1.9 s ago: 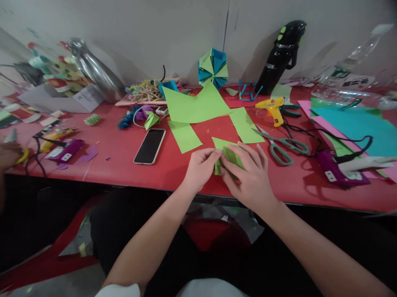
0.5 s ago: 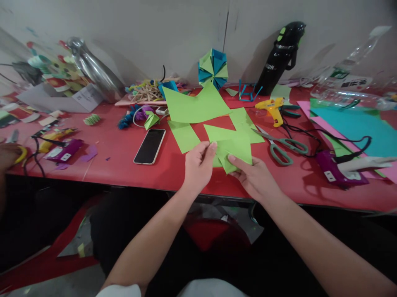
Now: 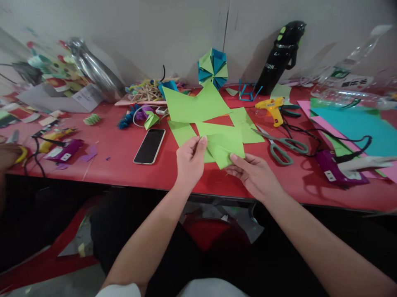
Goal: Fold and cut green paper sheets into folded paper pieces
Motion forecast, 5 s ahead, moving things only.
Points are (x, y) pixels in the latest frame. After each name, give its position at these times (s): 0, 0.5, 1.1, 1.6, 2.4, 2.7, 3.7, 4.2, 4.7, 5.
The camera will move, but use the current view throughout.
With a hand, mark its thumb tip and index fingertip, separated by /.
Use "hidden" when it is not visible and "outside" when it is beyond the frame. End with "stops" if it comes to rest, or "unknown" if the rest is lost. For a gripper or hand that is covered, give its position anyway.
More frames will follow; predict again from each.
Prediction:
folded green paper piece: (221, 144) (221, 141) (220, 141) (223, 144) (223, 142) (225, 144) (220, 144) (236, 149) (222, 142) (223, 142)
left hand: (208, 138)/(204, 153) (206, 135)/(203, 151) (205, 137)/(206, 149) (206, 138)/(207, 149) (208, 137)/(209, 138) (210, 140)/(212, 147) (207, 136)/(202, 152) (224, 146)/(218, 161) (208, 135)/(205, 152) (209, 135)/(208, 149)
right hand: (232, 157)/(231, 158) (231, 158)/(233, 158) (223, 162)/(225, 170) (222, 164)/(222, 171) (220, 168)/(219, 165) (225, 162)/(223, 154) (232, 157)/(236, 162) (232, 155)/(235, 145) (234, 156)/(242, 151) (235, 155)/(243, 150)

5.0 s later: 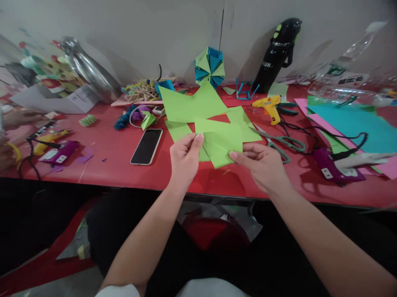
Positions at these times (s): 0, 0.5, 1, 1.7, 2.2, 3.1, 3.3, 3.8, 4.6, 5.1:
folded green paper piece: (220, 142) (219, 143) (223, 136) (225, 133) (221, 142) (218, 153) (220, 159) (220, 164) (222, 162) (223, 165)
left hand: (205, 135)/(204, 149) (205, 135)/(203, 149) (219, 146)/(217, 143) (217, 149)/(216, 145) (205, 147)/(212, 143) (214, 152)/(206, 159) (217, 154)/(201, 164) (223, 161)/(220, 156) (220, 156)/(216, 162) (217, 159)/(213, 162)
right hand: (231, 155)/(239, 149) (232, 156)/(237, 148) (234, 151)/(238, 146) (235, 150)/(240, 146) (235, 152)/(240, 145) (245, 138)/(240, 147) (234, 155)/(229, 149) (229, 156)/(228, 159) (240, 145)/(237, 144) (238, 146)/(236, 155)

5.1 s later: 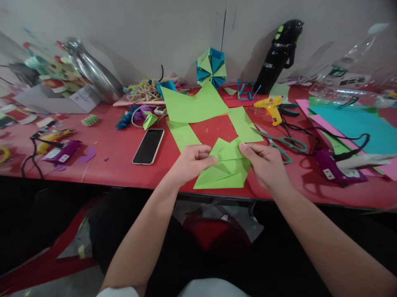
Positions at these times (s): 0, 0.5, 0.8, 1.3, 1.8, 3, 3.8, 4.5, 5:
folded green paper piece: (225, 165) (225, 171) (224, 173) (227, 171) (229, 164) (227, 175) (229, 173) (224, 169) (221, 168)
left hand: (220, 159)/(215, 162) (220, 170)/(211, 169) (226, 166)/(223, 159) (224, 166)/(214, 166) (224, 162)/(212, 163) (226, 172)/(212, 172) (227, 169)/(222, 166) (227, 161)/(224, 155) (224, 161)/(223, 155)
right hand: (240, 146)/(238, 155) (236, 150)/(234, 158) (235, 151)/(234, 161) (239, 148)/(239, 158) (235, 151)/(231, 146) (232, 155)/(234, 160) (234, 151)/(236, 154) (234, 154)/(236, 148) (234, 152)/(232, 154)

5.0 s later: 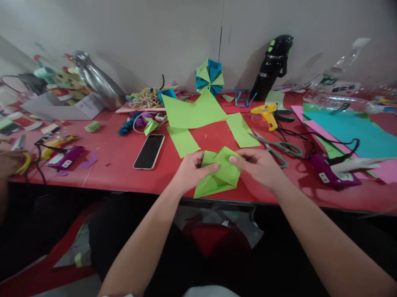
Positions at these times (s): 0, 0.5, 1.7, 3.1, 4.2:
folded green paper piece: (219, 172) (219, 170) (218, 165) (217, 171) (221, 162)
left hand: (222, 166)/(221, 159) (220, 164)/(217, 159) (216, 160)/(211, 151) (215, 152)/(209, 164) (218, 166)/(215, 141)
right hand: (232, 157)/(229, 158) (249, 141)/(245, 148) (230, 158)/(230, 148) (231, 155)/(233, 152) (230, 162)/(231, 160)

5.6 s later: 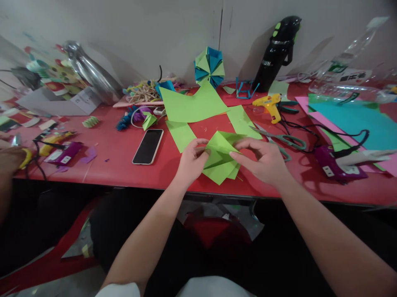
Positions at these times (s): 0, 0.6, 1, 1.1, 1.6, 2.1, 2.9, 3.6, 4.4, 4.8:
folded green paper piece: (222, 156) (221, 156) (227, 161) (227, 161) (223, 163) (227, 160) (228, 160) (226, 139) (228, 147) (234, 168)
left hand: (211, 151)/(210, 144) (212, 148)/(218, 143) (217, 153)/(225, 146) (217, 155)/(224, 146) (217, 151)/(217, 147) (216, 148)/(216, 149) (219, 149)/(221, 145) (211, 142)/(207, 138) (213, 158)/(214, 142) (215, 146)/(221, 142)
right hand: (232, 155)/(235, 153) (225, 165)/(219, 151) (226, 164)/(222, 154) (227, 163)/(224, 152) (233, 157)/(234, 159) (234, 153)/(235, 152) (236, 167)/(233, 166) (233, 158)/(231, 153) (238, 146)/(242, 134) (232, 160)/(229, 149)

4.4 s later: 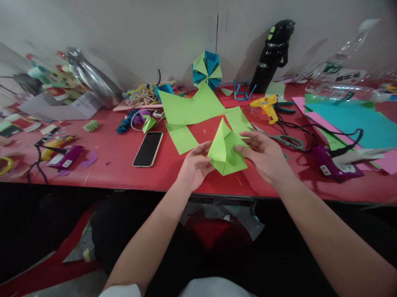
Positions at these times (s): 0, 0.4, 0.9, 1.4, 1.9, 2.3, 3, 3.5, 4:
folded green paper piece: (226, 148) (231, 169) (227, 175) (226, 181) (223, 172) (220, 166) (224, 159) (225, 158) (224, 146)
left hand: (211, 160)/(212, 144) (212, 148)/(219, 144) (221, 169)/(220, 172) (224, 168)/(224, 173) (217, 157)/(219, 165) (213, 151)/(217, 156) (213, 146)/(216, 150) (212, 145)/(213, 150) (211, 145)/(212, 142)
right hand: (235, 147)/(239, 136) (229, 161)/(227, 151) (229, 160)/(227, 157) (225, 164)/(223, 164) (232, 158)/(233, 148) (229, 163)/(230, 155) (225, 164)/(220, 154) (228, 163)/(217, 152) (228, 160)/(224, 143)

